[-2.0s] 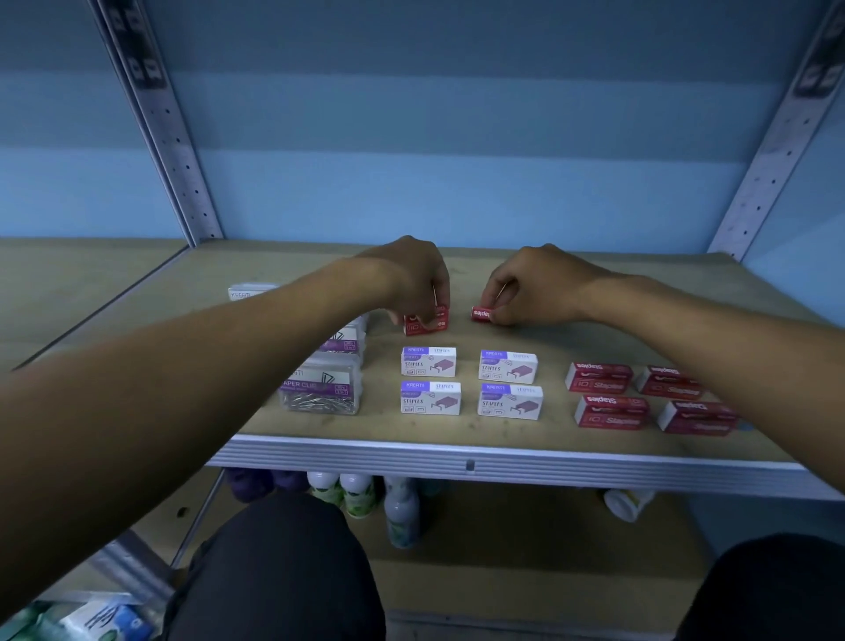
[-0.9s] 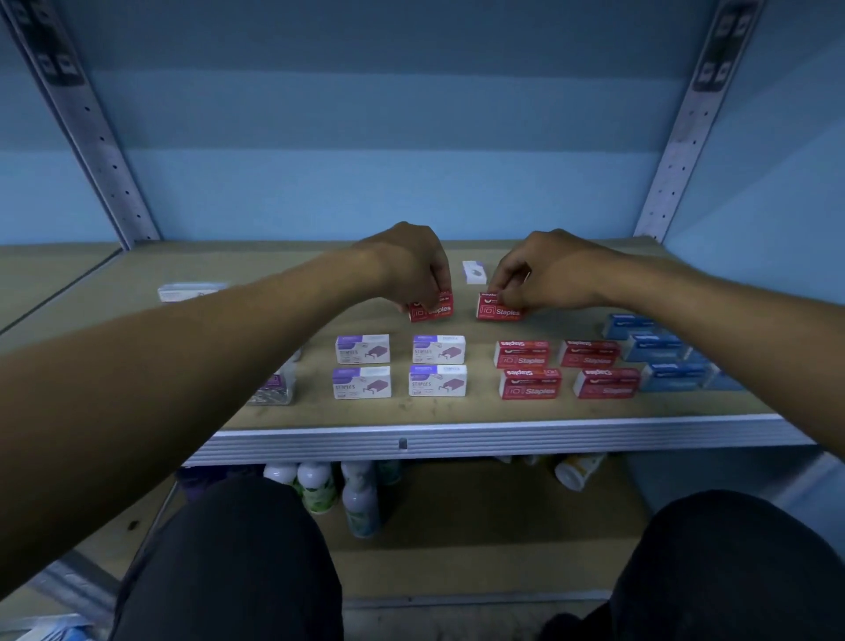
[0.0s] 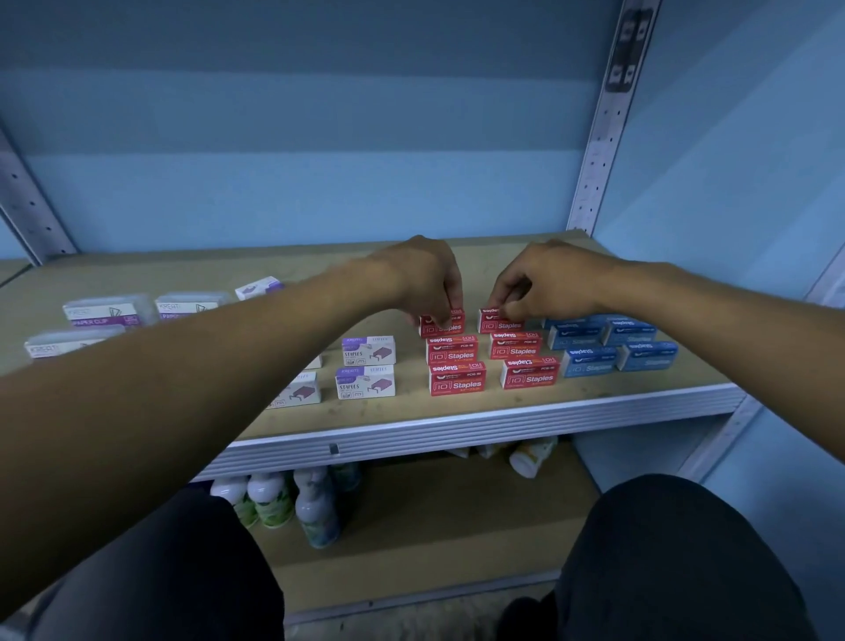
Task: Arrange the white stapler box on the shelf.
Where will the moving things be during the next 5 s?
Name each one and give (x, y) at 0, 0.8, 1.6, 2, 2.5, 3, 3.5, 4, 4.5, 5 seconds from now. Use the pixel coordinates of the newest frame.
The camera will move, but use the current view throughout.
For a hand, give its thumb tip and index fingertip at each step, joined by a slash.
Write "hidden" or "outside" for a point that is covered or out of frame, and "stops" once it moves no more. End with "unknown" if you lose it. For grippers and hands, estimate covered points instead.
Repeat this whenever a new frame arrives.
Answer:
white and purple staples box: (260, 288) (260, 288) (260, 288) (267, 298) (297, 307) (329, 299) (309, 308) (306, 318) (299, 326) (299, 326)
white and purple staples box: (406, 270) (406, 270) (406, 265) (399, 276) (405, 286) (403, 295) (399, 298) (386, 309) (375, 320) (374, 320)
left hand: (448, 317)/(456, 311) (382, 287)/(374, 282) (300, 289)/(282, 280) (292, 293)/(291, 274) (313, 299)/(313, 295) (338, 283)/(327, 283) (307, 311)/(313, 301) (308, 320)/(317, 309) (302, 329)/(310, 316) (390, 300)/(397, 284)
right hand: (503, 310)/(491, 311) (453, 286)/(443, 293) (393, 272)/(402, 252) (409, 280)/(395, 275) (422, 289)/(397, 275) (416, 292)/(394, 285) (405, 286)/(385, 285) (389, 302)/(370, 296) (375, 315)/(357, 310) (468, 279)/(452, 264)

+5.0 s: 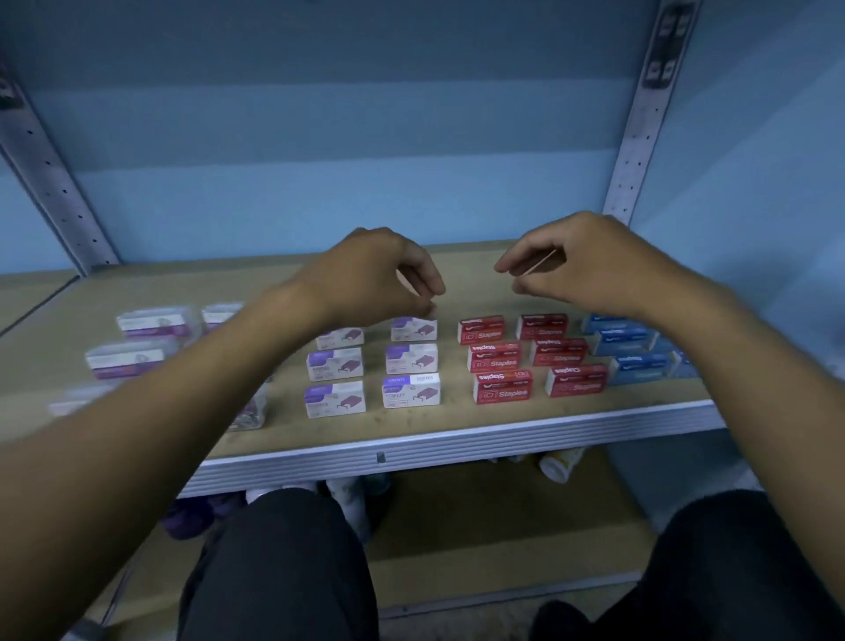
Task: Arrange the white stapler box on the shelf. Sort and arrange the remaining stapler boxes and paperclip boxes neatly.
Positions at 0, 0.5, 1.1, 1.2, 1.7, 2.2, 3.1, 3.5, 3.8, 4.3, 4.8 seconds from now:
blue staples box: (639, 367) (639, 367) (643, 365) (644, 366) (649, 365) (658, 366) stops
blue staples box: (683, 365) (683, 365) (695, 363) (695, 364) (698, 366) stops
blue staples box: (621, 340) (621, 340) hidden hidden hidden hidden (629, 337) (624, 339) (632, 333) (656, 344) (670, 353)
blue staples box: (661, 341) (661, 341) (661, 341) (661, 341) (661, 341) (661, 341) (661, 341) (665, 340) (670, 336) (685, 345) (692, 355)
left hand: (434, 308)/(440, 292) (616, 349)/(622, 329) (658, 364)/(661, 347) (656, 363)/(663, 345) (659, 362)/(665, 343) (662, 366)/(670, 345) (644, 329)/(639, 311) (625, 340)/(634, 317) (628, 333)/(638, 316) (647, 343)/(658, 330) (659, 336)/(661, 335)
right hand: (512, 285)/(496, 271) (679, 335)/(658, 319) (708, 365)/(688, 343) (706, 364)/(689, 346) (710, 361)/(690, 346) (705, 362)/(685, 346) (709, 324)/(690, 308) (689, 329)/(668, 320) (699, 325)/(677, 316) (708, 334)/(684, 326) (711, 346)/(679, 340)

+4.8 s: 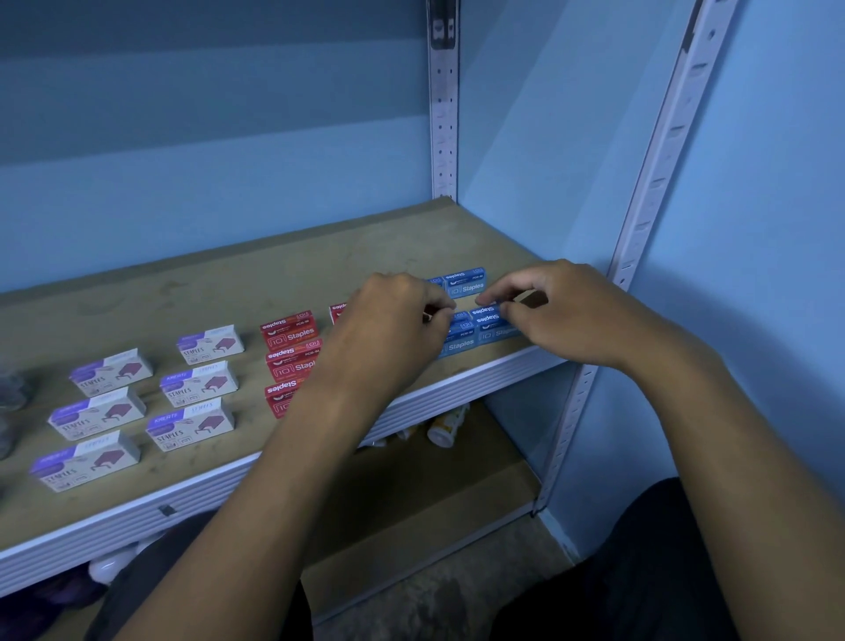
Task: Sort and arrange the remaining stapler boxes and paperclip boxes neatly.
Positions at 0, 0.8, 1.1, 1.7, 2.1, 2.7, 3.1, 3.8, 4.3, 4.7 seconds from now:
blue staples box: (436, 284) (436, 284) (436, 284) (430, 290) (430, 290) (440, 288) (446, 304) (457, 314) (448, 314) (441, 315)
blue staples box: (465, 282) (465, 282) (465, 282) (462, 283) (464, 284) (478, 281) (484, 295) (489, 304) stops
left hand: (449, 306)/(456, 303) (464, 338)/(456, 306) (453, 284)/(446, 272) (422, 286)/(437, 270) (410, 292)/(436, 275) (425, 291)/(448, 269) (429, 306)/(453, 286) (465, 301)/(458, 287) (469, 342)/(460, 296) (474, 331)/(459, 271)
right hand: (500, 305)/(474, 304) (495, 319)/(469, 288) (497, 268)/(469, 247) (479, 276)/(446, 268) (473, 281)/(449, 275) (489, 276)/(464, 266) (495, 290)/(470, 280) (496, 314)/(459, 282) (491, 333)/(467, 304) (494, 322)/(464, 277)

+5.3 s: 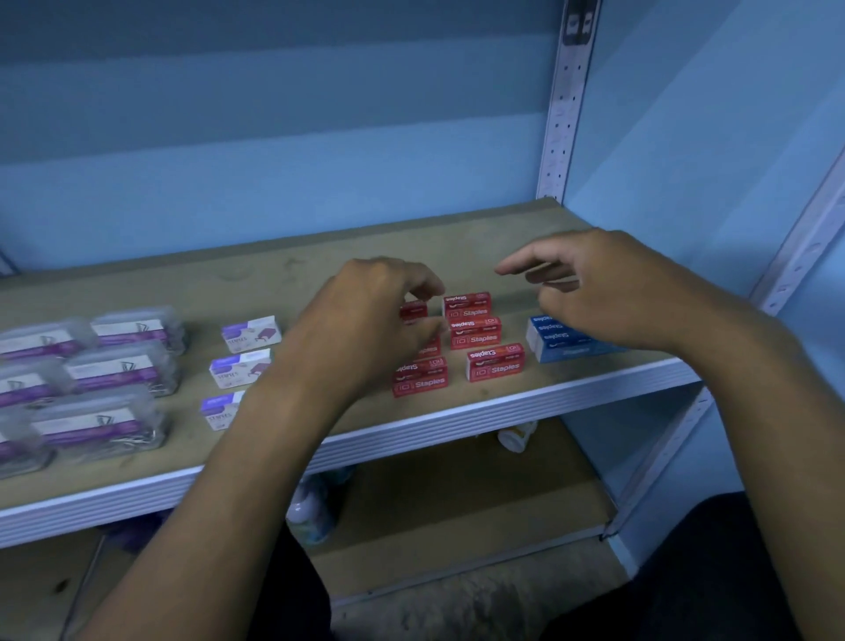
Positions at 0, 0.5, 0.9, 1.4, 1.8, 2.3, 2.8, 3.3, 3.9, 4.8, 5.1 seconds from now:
red staples box: (428, 342) (428, 342) (419, 344) (417, 343) (420, 354) (423, 361) stops
red staples box: (474, 332) (474, 332) (470, 334) (475, 332) (485, 342) (480, 350) (480, 349) (480, 348) (474, 348) (480, 352) (480, 352)
left hand: (447, 318)/(447, 282) (424, 331)/(427, 305) (422, 334)/(427, 314) (417, 325)/(431, 312) (424, 335)/(437, 318) (418, 343)/(437, 335) (448, 368)/(441, 325) (445, 374)/(445, 342) (447, 374)/(445, 341) (421, 310)/(421, 279) (417, 307)/(412, 283)
right hand: (537, 294)/(491, 268) (477, 317)/(450, 299) (474, 322)/(449, 313) (481, 318)/(455, 311) (491, 330)/(464, 327) (485, 336)/(458, 335) (484, 361)/(455, 333) (485, 363)/(456, 342) (472, 370)/(456, 344) (462, 307)/(441, 288) (455, 301)/(435, 286)

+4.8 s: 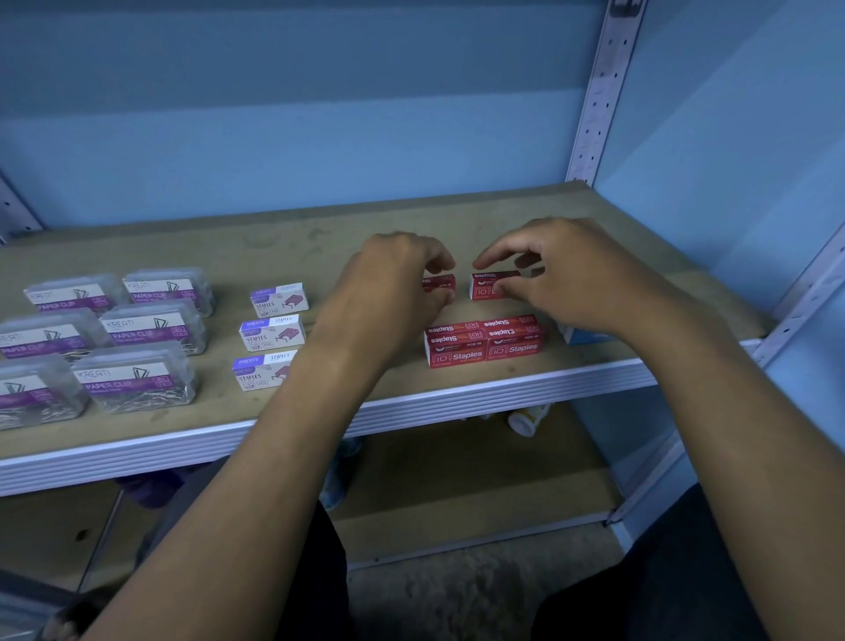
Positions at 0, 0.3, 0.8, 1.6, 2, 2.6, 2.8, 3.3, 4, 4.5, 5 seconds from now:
red staples box: (440, 287) (440, 287) (444, 286) (453, 308) (459, 318) (468, 321) (459, 323) (454, 324) (446, 324) hidden hidden
red staples box: (492, 286) (492, 286) (486, 286) (492, 303) (497, 314) (498, 318) (508, 319) (504, 319) (498, 322) hidden hidden
left hand: (453, 284)/(453, 253) (447, 282)/(442, 257) (427, 276)/(452, 268) (453, 297)/(469, 286) (456, 306)/(472, 295) (473, 305)/(473, 303) (488, 340)/(473, 295) (477, 347)/(474, 306) (316, 294)/(321, 279) (289, 316)/(302, 294) (257, 315)/(287, 312)
right hand: (494, 283)/(473, 263) (486, 277)/(466, 261) (491, 280)/(472, 273) (487, 293)/(473, 286) (494, 305)/(478, 303) (484, 317)/(471, 299) (499, 360)/(473, 300) (500, 349)/(475, 309) (395, 283)/(375, 275) (348, 318)/(330, 308) (354, 316)/(338, 310)

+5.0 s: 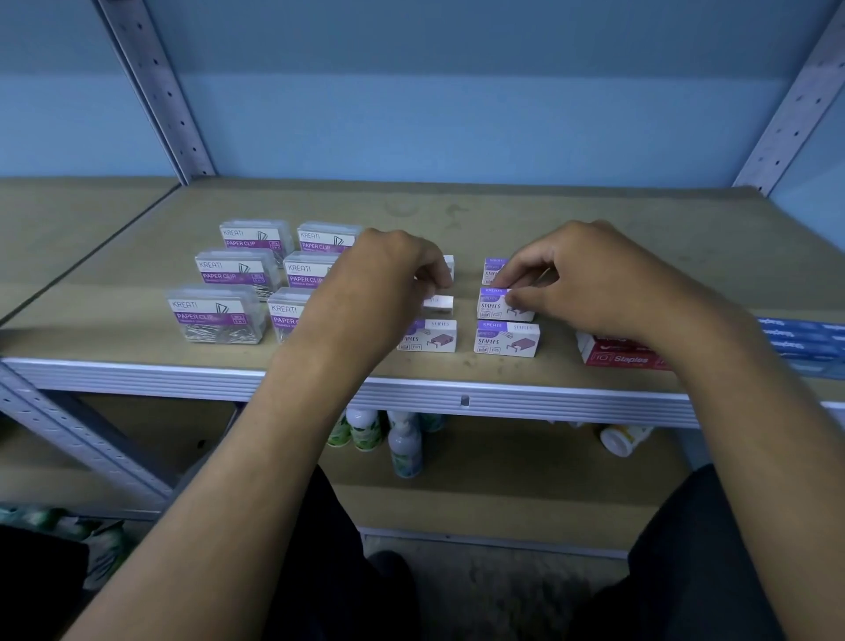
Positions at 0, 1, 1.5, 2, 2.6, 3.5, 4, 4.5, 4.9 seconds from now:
white and purple staples box: (437, 303) (430, 318) (429, 319) (431, 324) (431, 324) (435, 318) (446, 318) stops
white and purple staples box: (504, 304) (503, 305) (501, 311) (506, 313) (508, 313) (505, 317) (498, 318) stops
white and purple staples box: (428, 336) (428, 336) (428, 336) (426, 361) (434, 359) (429, 338) (439, 338) stops
left hand: (418, 279)/(445, 282) (432, 327)/(451, 306) (433, 310)/(456, 311) (460, 367)/(467, 328) (449, 388)/(457, 342) (449, 348)/(464, 295) (460, 347)/(470, 295) (462, 349)/(467, 301) (461, 348)/(464, 309)
right hand: (509, 296)/(494, 288) (506, 299)/(490, 292) (507, 305)/(491, 302) (495, 290)/(488, 298) (489, 326)/(484, 305) (499, 348)/(481, 317) (489, 348)/(476, 317) stops

